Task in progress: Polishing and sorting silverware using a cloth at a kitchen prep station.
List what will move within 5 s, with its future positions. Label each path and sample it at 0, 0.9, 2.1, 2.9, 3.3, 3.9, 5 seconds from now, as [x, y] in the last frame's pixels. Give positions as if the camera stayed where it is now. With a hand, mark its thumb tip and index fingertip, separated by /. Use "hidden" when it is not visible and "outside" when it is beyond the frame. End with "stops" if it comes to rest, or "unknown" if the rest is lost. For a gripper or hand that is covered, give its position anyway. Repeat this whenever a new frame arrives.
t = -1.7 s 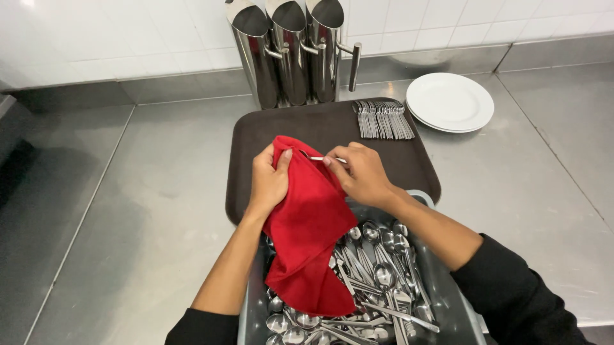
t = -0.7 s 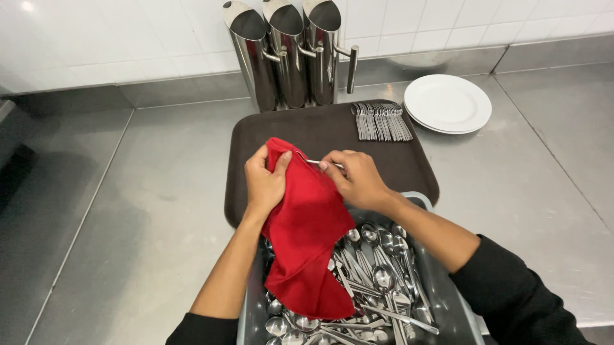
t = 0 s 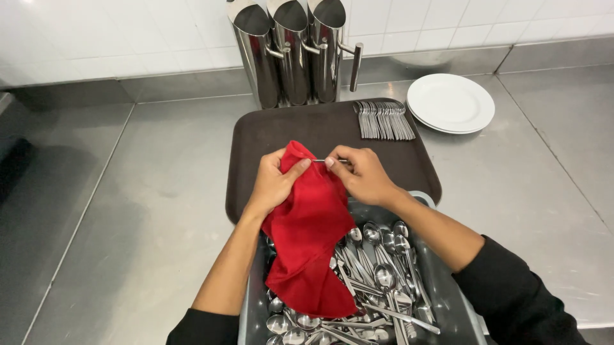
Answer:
small steel spoon: [320, 160] [317, 159] [321, 157] [306, 163] [307, 163] [310, 163] [304, 163]
left hand: [315, 159]/[309, 164] [289, 147]/[287, 153] [290, 144]/[288, 154] [269, 140]/[272, 145] [289, 145]/[282, 150] [286, 145]/[280, 149] [302, 151]/[299, 160]
right hand: [329, 161]/[329, 170] [326, 160]/[327, 172] [331, 156]/[330, 168] [323, 171]/[323, 182] [320, 170]/[322, 181] [324, 169]/[326, 181] [320, 195]/[329, 199]

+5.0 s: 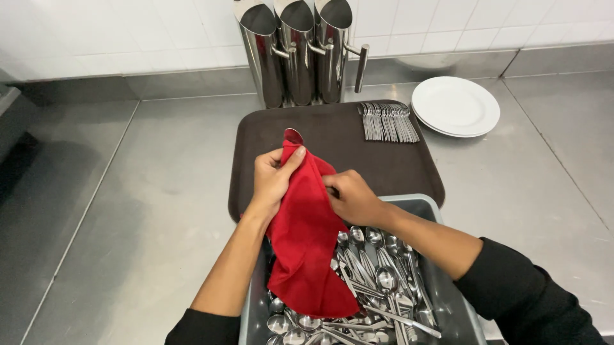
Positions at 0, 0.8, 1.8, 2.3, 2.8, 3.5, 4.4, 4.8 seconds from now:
small steel spoon: [308, 163] [311, 149] [311, 162] [308, 154] [312, 143] [315, 163] [308, 150] [311, 162]
left hand: [307, 151]/[303, 159] [322, 160]/[318, 163] [310, 153]/[306, 164] [315, 150]/[310, 161] [330, 167]/[322, 169] [318, 159]/[313, 165] [325, 162]/[317, 166] [310, 153]/[305, 158]
right hand: [323, 195]/[332, 200] [326, 190]/[329, 201] [321, 200]/[323, 206] [322, 190]/[325, 200] [326, 179]/[328, 190] [329, 200]/[332, 206] [328, 185]/[331, 195] [333, 191]/[339, 199]

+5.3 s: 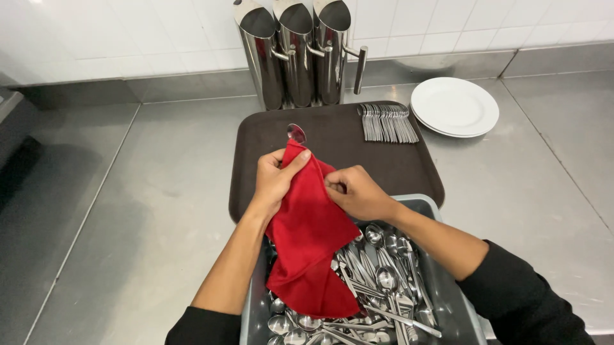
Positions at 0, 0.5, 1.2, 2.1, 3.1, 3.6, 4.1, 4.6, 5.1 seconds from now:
small steel spoon: [309, 157] [326, 150] [341, 145] [343, 143] [344, 143] [352, 136] [356, 136] [350, 138] [342, 145]
left hand: [312, 154]/[305, 162] [329, 175]/[324, 183] [336, 179]/[328, 186] [334, 173]/[323, 184] [332, 173]/[323, 180] [332, 177]/[327, 179] [331, 167]/[328, 178] [334, 179]/[325, 191] [339, 184]/[325, 191]
right hand: [327, 189]/[333, 198] [336, 158]/[325, 159] [338, 148]/[330, 151] [339, 146]/[331, 149] [339, 146]/[331, 148] [347, 139]/[339, 143] [354, 137]/[344, 138] [345, 142]/[339, 145] [335, 151]/[329, 155]

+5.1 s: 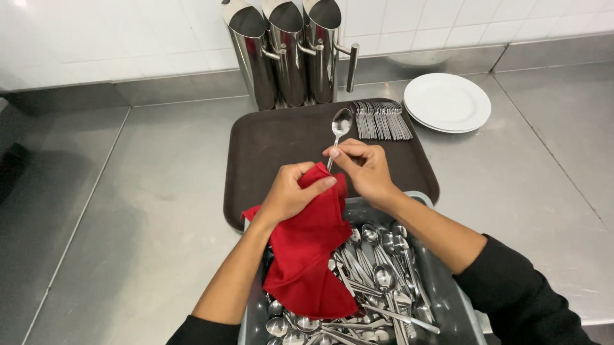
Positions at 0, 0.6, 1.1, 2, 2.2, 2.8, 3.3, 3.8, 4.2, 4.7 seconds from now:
red cloth: [306, 241] [306, 230] [306, 230] [305, 232] [305, 233] [303, 230] [304, 229] [304, 232] [304, 235] [304, 227]
small steel spoon: [336, 144] [339, 140] [340, 141] [358, 124] [355, 121] stops
left hand: [334, 183]/[320, 190] [291, 152]/[293, 159] [295, 155]/[297, 166] [300, 158]/[298, 171] [305, 160]/[300, 176] [308, 159]/[300, 176] [308, 159]/[302, 175] [309, 161]/[302, 178] [313, 168]/[308, 183] [290, 151]/[293, 168]
right hand: [329, 150]/[323, 154] [336, 141]/[329, 141] [336, 144]/[333, 141] [354, 123]/[360, 122] [351, 118]/[357, 119] [354, 118]/[358, 116] [354, 118]/[352, 119] [353, 97]/[353, 99] [335, 70]/[333, 78] [369, 265]/[383, 261]

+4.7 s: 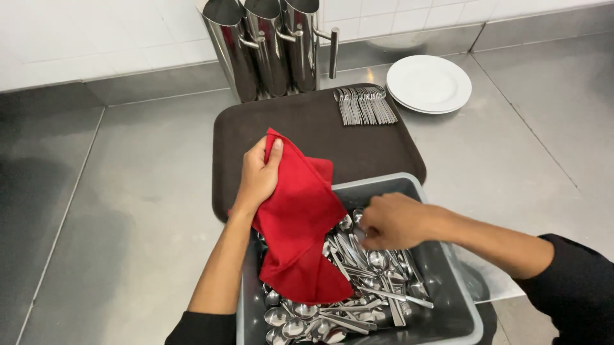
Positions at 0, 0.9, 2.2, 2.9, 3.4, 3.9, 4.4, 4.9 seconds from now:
small steel spoon: hidden [378, 212] [303, 148] [306, 143] [301, 146] [299, 146] stops
left hand: [278, 141]/[282, 157] [287, 144]/[290, 166] [280, 145]/[284, 147] [287, 141]/[289, 151] [281, 141]/[283, 140] [269, 138]/[272, 139] [269, 140]/[267, 142] [268, 136]/[264, 143]
right hand: [364, 249]/[378, 243] [361, 182]/[358, 177] [304, 153]/[295, 133] [312, 142]/[314, 147] [308, 144]/[310, 152] [307, 145]/[307, 154] stops

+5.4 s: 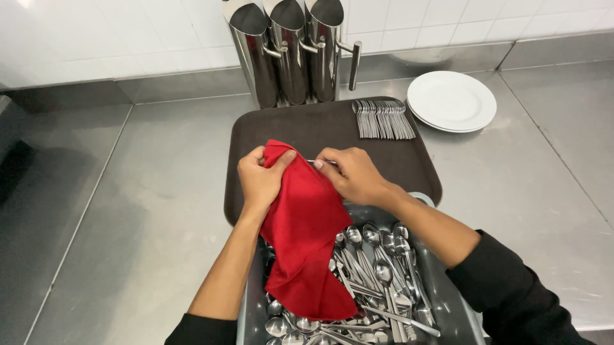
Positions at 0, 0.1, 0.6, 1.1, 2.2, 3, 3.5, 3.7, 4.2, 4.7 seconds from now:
left hand: [293, 153]/[284, 159] [281, 147]/[280, 155] [286, 150]/[279, 157] [287, 152]/[278, 158] [293, 154]/[282, 160] [286, 151]/[287, 158] [298, 158]/[290, 166] [294, 155]/[294, 160] stops
right hand: [318, 160]/[321, 170] [320, 161]/[321, 169] [320, 160]/[320, 169] [319, 160]/[319, 169] [320, 162]/[325, 173] [327, 158]/[333, 172] [321, 164]/[328, 174] [326, 156]/[331, 169] [327, 156]/[330, 167] [322, 161]/[329, 173]

